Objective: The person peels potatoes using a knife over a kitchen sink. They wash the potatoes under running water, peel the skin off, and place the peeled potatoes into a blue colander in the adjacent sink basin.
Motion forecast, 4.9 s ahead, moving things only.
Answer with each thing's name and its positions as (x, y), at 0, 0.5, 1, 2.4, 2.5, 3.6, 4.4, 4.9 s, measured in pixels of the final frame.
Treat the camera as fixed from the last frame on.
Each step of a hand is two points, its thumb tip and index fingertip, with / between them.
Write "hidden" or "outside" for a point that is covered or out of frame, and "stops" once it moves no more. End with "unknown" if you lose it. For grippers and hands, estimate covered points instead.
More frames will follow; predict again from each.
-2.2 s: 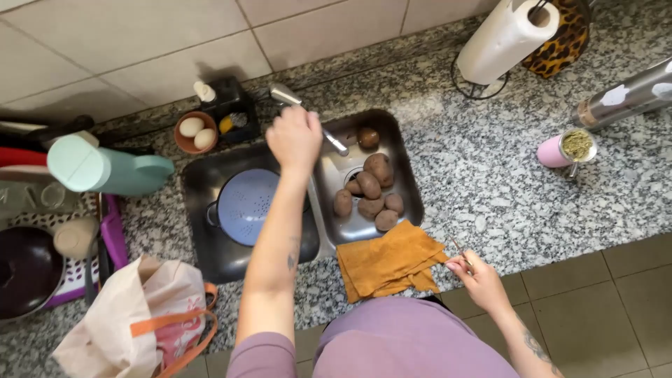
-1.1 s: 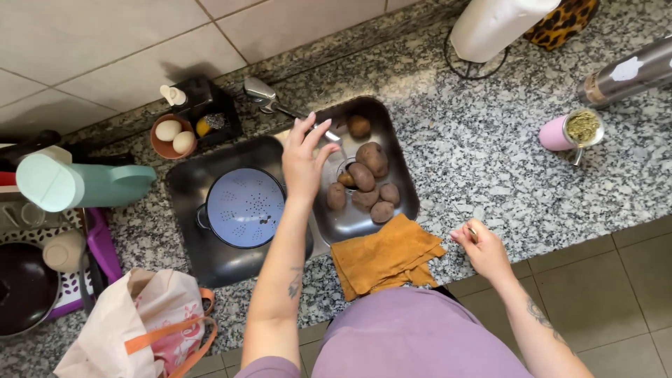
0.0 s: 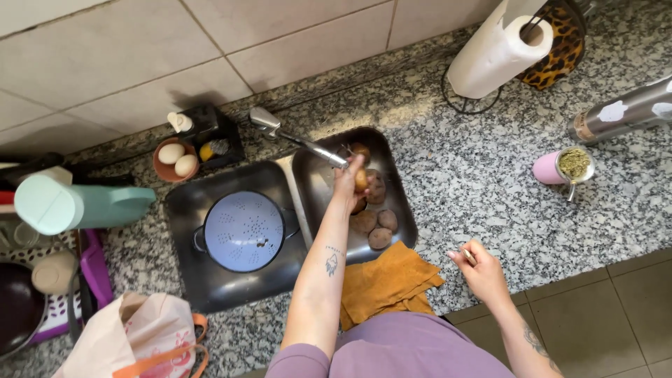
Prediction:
potato: (360, 181) (350, 202) (344, 266) (353, 296) (347, 283) (384, 263) (371, 244) (357, 228)
small paring knife: (468, 256) (446, 235) (363, 242) (361, 252) (358, 238) (377, 211) (362, 219) (349, 227)
left hand: (363, 155)/(353, 158) (354, 172)/(349, 175) (330, 239)/(349, 228) (343, 267)/(357, 246) (338, 258)/(351, 242) (369, 245)/(370, 216) (356, 227)/(358, 202) (342, 212)/(345, 192)
right hand: (451, 256)/(461, 262) (448, 255)/(442, 253) (371, 255)/(367, 248) (370, 279)/(385, 268) (366, 261)/(382, 255) (372, 273)/(399, 233) (366, 250)/(387, 231) (357, 253)/(374, 231)

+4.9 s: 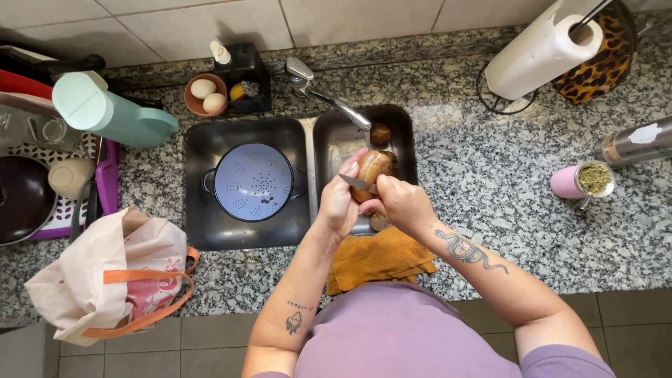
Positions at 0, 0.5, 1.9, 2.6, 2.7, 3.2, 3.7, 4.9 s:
potato: (369, 174) (360, 163) (366, 179) (356, 176) (359, 180) (365, 179) (364, 173) (366, 182)
small paring knife: (358, 184) (380, 164) (363, 162) (374, 168) (375, 164) (368, 165) (354, 170) (370, 169)
left hand: (356, 163)/(362, 148) (351, 150)/(364, 155) (356, 163)/(367, 156) (347, 161)/(358, 157) (353, 160)/(363, 156) (354, 167)/(366, 154) (349, 164)/(358, 151) (357, 164)/(370, 158)
right hand: (361, 211)/(381, 193) (386, 168)/(384, 194) (356, 199)/(380, 189) (368, 180)/(378, 190) (357, 200)/(381, 186) (353, 203)/(383, 185) (355, 200)/(378, 192) (356, 207)/(385, 190)

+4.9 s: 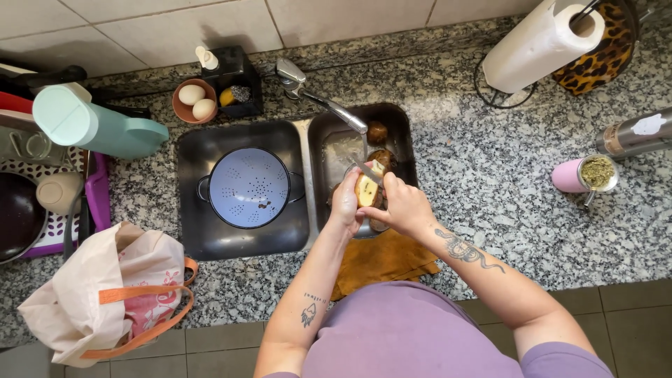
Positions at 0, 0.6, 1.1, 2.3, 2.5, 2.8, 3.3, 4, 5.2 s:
potato: (368, 186) (366, 183) (361, 181) (366, 186) (363, 180) (354, 173) (365, 171) (365, 184) (366, 158)
small paring knife: (371, 173) (354, 179) (381, 174) (365, 171) (358, 179) (352, 186) (383, 157) (366, 161) (389, 156)
left hand: (357, 169)/(371, 161) (351, 167)/(364, 158) (347, 165)/(362, 158) (356, 168)/(369, 160) (351, 164)/(362, 156) (337, 164)/(345, 153) (357, 174)/(346, 157) (364, 166)/(366, 156) (358, 139)/(366, 132)
right hand: (358, 213)/(387, 195) (359, 208)/(379, 203) (382, 183)/(391, 199) (358, 217)/(385, 190) (357, 208)/(381, 196) (359, 199)/(375, 199) (371, 184)/(390, 183) (357, 210)/(385, 182) (374, 184)/(388, 179)

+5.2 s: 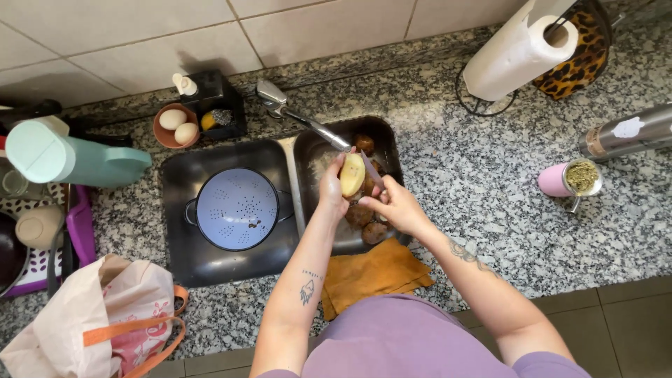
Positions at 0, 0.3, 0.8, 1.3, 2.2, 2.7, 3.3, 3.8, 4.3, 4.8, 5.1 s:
potato: (352, 174) (362, 191) (357, 193) (353, 194) (360, 178) (354, 180) (350, 188) (348, 185) (348, 165) (329, 173) (316, 179)
small paring knife: (374, 173) (366, 173) (358, 180) (349, 183) (370, 167) (358, 168) (351, 177) (349, 174) (377, 163) (385, 166) (379, 162)
left hand: (343, 156)/(350, 149) (356, 169)/(367, 163) (348, 176)/(359, 167) (339, 178)/(354, 170) (349, 158)/(364, 155) (345, 164)/(356, 158) (337, 171)/(347, 167) (337, 166)/(350, 164) (364, 164)/(348, 153) (273, 137)/(277, 88) (330, 170)/(319, 156)
right hand: (360, 202)/(375, 195) (351, 213)/(381, 193) (352, 210)/(374, 203) (356, 199)/(367, 205) (378, 179)/(377, 203) (353, 198)/(375, 185) (351, 197)/(367, 195) (355, 185)/(365, 195) (370, 179)/(384, 190) (378, 186)/(387, 191) (373, 191)/(382, 190)

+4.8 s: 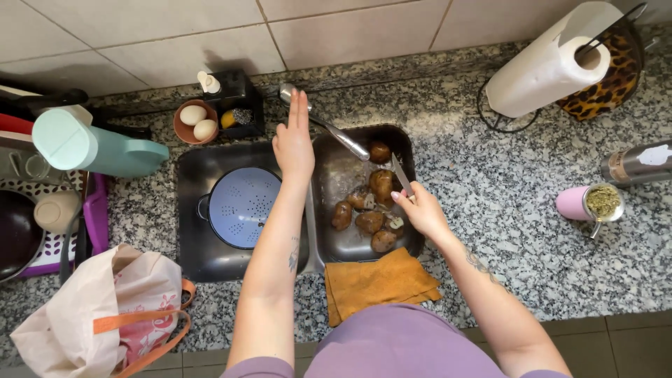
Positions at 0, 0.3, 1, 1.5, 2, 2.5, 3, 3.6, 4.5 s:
potato: (346, 180) (333, 185) (368, 253) (370, 241) (372, 235) (373, 228) (370, 213) (365, 220) (369, 227)
small paring knife: (402, 176) (398, 173) (369, 223) (368, 229) (365, 220) (367, 214) (362, 216) (375, 205) (372, 208)
left hand: (292, 140)/(301, 92) (348, 177)/(337, 163) (382, 223)/(383, 230) (372, 207)/(383, 218) (360, 199)/(389, 210) (368, 195)/(388, 213) (351, 186)/(382, 193) (352, 193)/(359, 184) (365, 198)/(375, 192)
right hand: (394, 196)/(402, 201) (390, 201)/(398, 201) (370, 282)/(394, 241) (374, 266)/(402, 243) (378, 235)/(399, 234) (372, 255)/(399, 236) (368, 250)/(394, 233) (365, 246)/(390, 227) (365, 256)/(396, 226)

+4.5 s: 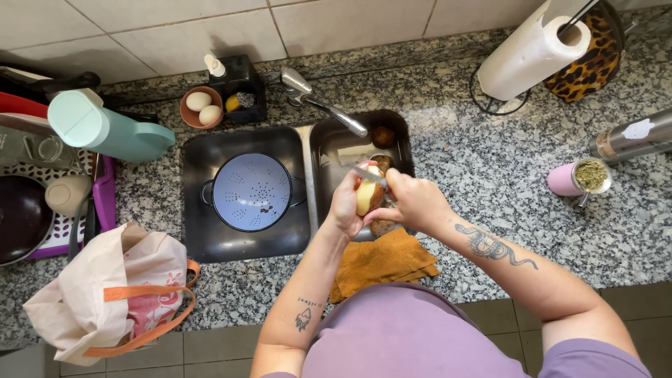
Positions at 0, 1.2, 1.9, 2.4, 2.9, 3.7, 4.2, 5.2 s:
potato: (369, 194) (365, 189) (366, 186) (357, 178) (367, 191) (359, 180) (366, 191) (357, 183)
small paring knife: (371, 175) (363, 160) (361, 174) (350, 193) (369, 161) (352, 193) (363, 161) (368, 164)
left hand: (364, 166)/(374, 161) (359, 163)/(374, 156) (359, 164)/(375, 157) (341, 165)/(356, 159) (364, 162)/(378, 156) (348, 161)/(359, 155) (362, 164)/(373, 170) (346, 157)/(359, 152)
right hand: (365, 221)/(394, 193) (362, 221)/(389, 183) (365, 218)/(393, 192) (363, 204)/(382, 197) (360, 224)/(390, 183) (363, 209)/(379, 198) (362, 223)/(389, 181) (362, 208)/(386, 189)

